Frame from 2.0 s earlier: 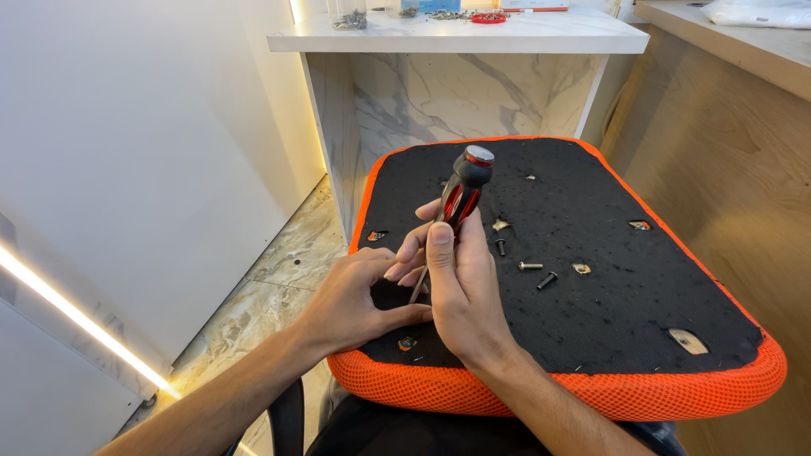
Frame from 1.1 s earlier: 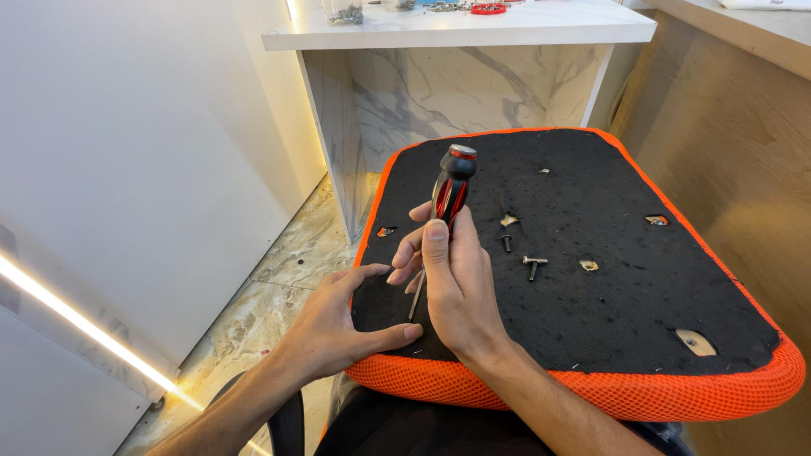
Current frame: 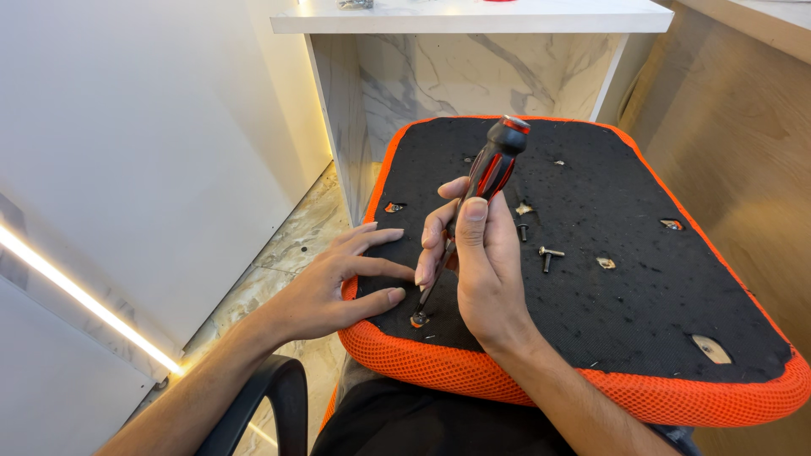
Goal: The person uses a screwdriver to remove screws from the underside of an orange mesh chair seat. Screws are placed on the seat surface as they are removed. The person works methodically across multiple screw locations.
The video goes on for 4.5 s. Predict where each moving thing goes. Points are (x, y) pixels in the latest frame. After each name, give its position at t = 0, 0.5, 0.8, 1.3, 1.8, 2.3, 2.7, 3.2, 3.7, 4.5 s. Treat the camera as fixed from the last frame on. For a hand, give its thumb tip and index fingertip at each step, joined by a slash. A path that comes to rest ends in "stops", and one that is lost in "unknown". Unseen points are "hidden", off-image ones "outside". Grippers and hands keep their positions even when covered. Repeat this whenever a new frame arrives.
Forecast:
red and black screwdriver: (476, 203) (477, 201) (476, 197) (454, 194) (444, 194) (404, 195) (406, 192) (394, 195) (413, 196) (413, 196)
left hand: (397, 304)/(412, 282) (400, 274)/(348, 248) (403, 284)/(361, 267) (393, 279)/(377, 270) (391, 277)/(373, 267) (388, 276)/(357, 242) (410, 315)/(397, 299) (410, 306)/(394, 302) (412, 314)/(397, 298) (405, 315)/(393, 297)
right hand: (477, 201)/(443, 195) (478, 203)/(446, 202) (473, 202)/(443, 200) (448, 199)/(422, 198) (447, 191)/(413, 204) (421, 170)/(373, 167) (432, 127)/(388, 160) (416, 158)/(383, 183) (439, 177)/(408, 200) (452, 169)/(392, 198)

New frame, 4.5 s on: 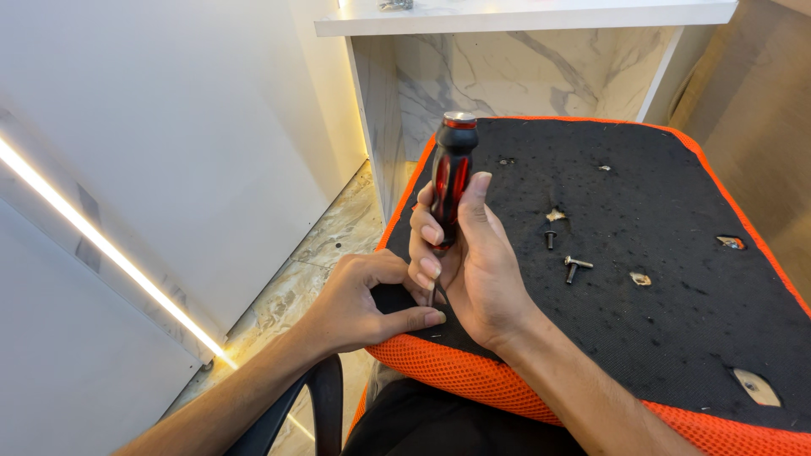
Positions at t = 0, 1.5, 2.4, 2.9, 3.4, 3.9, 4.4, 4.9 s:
left hand: (435, 324)/(423, 304) (380, 289)/(420, 277) (382, 285)/(418, 286) (380, 293)/(422, 283) (377, 293)/(419, 287) stops

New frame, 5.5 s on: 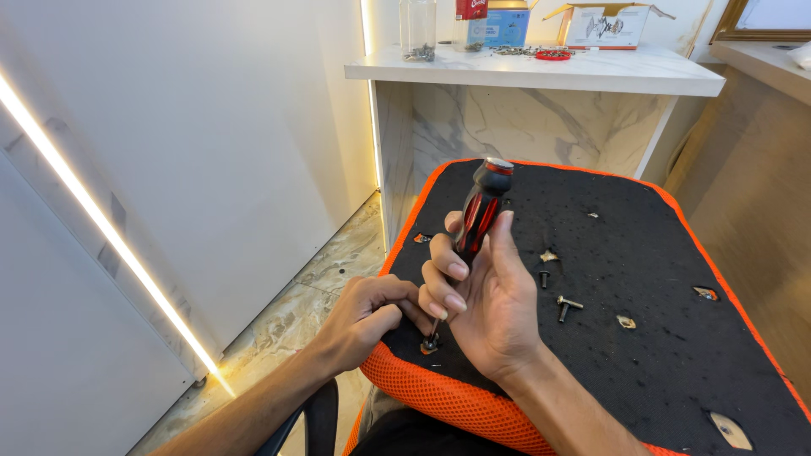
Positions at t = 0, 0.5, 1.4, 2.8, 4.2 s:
red and black screwdriver: (468, 241) (473, 240) (470, 237) (473, 239) (511, 250)
left hand: (391, 319)/(427, 314) (391, 318)/(428, 313) (392, 319)/(428, 314) (431, 350)/(435, 334) (438, 353)/(439, 333)
right hand: (514, 215)/(450, 232) (504, 205)/(452, 234) (513, 214)/(451, 234) (497, 224)/(451, 228) (499, 245)/(563, 180)

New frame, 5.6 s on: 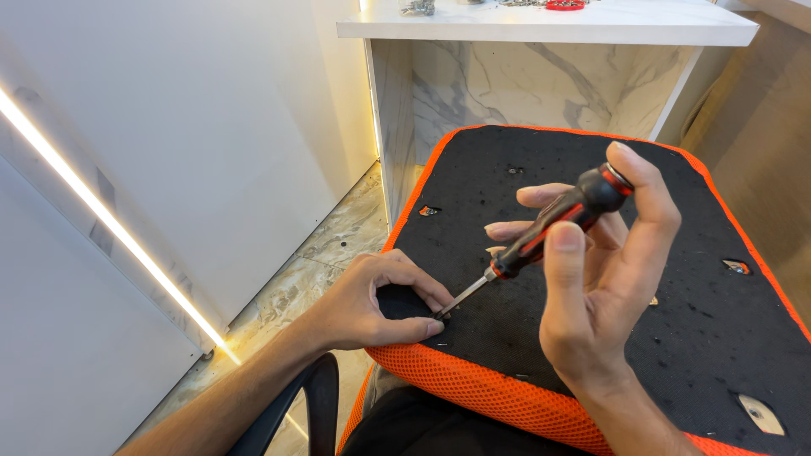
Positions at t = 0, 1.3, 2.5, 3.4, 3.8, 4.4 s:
dark metal screw: (441, 315) (444, 325) (437, 325) (429, 323) (424, 325) (431, 324)
left hand: (431, 329)/(446, 306) (403, 304)/(440, 296) (414, 289)/(443, 286) (415, 302)/(439, 296) (414, 302)/(438, 295) (410, 291)/(438, 266)
right hand: (562, 218)/(620, 162) (528, 224)/(584, 126) (566, 218)/(611, 143) (574, 205)/(613, 131) (534, 205)/(584, 138) (666, 196)/(570, 195)

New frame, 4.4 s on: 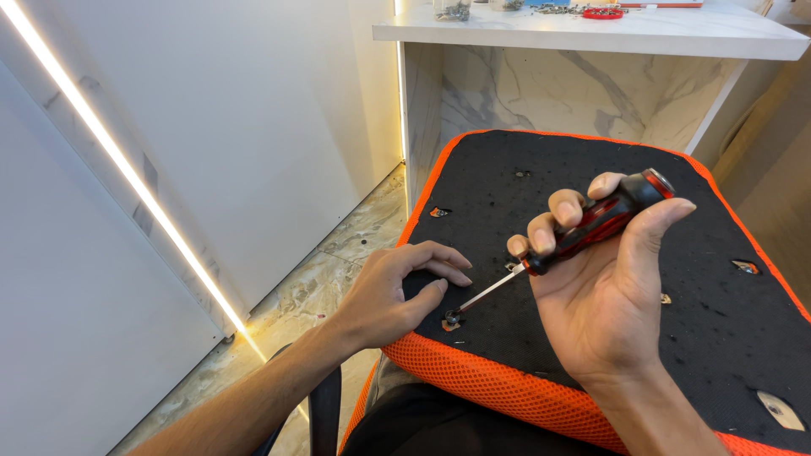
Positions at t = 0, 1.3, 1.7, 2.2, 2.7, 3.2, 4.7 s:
red and black screwdriver: (577, 236) (500, 205) (517, 203) (520, 207) stops
left hand: (434, 287)/(462, 265) (458, 327)/(449, 312) (453, 325)/(455, 312) (450, 289)/(451, 223) (449, 288)/(448, 233) (450, 288)/(448, 242) (450, 289)/(448, 252)
right hand: (697, 205)/(598, 200) (572, 157)/(474, 177) (573, 169)/(504, 177) (574, 176)/(507, 194) (580, 186)/(511, 206) (574, 174)/(507, 201) (583, 181)/(511, 214)

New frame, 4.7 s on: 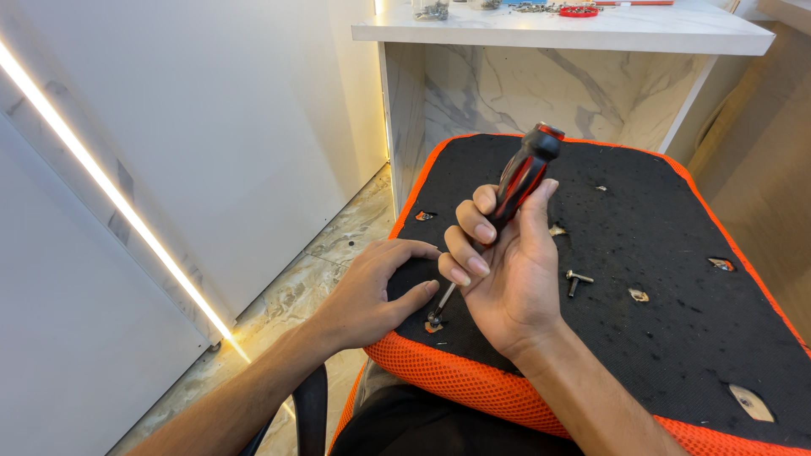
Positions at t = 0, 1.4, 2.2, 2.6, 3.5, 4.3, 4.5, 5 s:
red and black screwdriver: (503, 212) (500, 210) (507, 231) (527, 227) (514, 213) (499, 210) (501, 206) (506, 211)
left hand: (434, 290)/(432, 253) (432, 291)/(433, 263) (431, 291)/(436, 268) (429, 319)/(442, 299) (432, 328)/(441, 312) (441, 332)/(441, 315) (444, 333)/(442, 314) (436, 336)/(441, 315)
right hand: (561, 180)/(491, 215) (557, 189)/(490, 212) (564, 182)/(500, 213) (594, 189)/(523, 214) (533, 199)/(497, 187) (559, 188)/(478, 197) (551, 185)/(479, 206) (559, 181)/(487, 210)

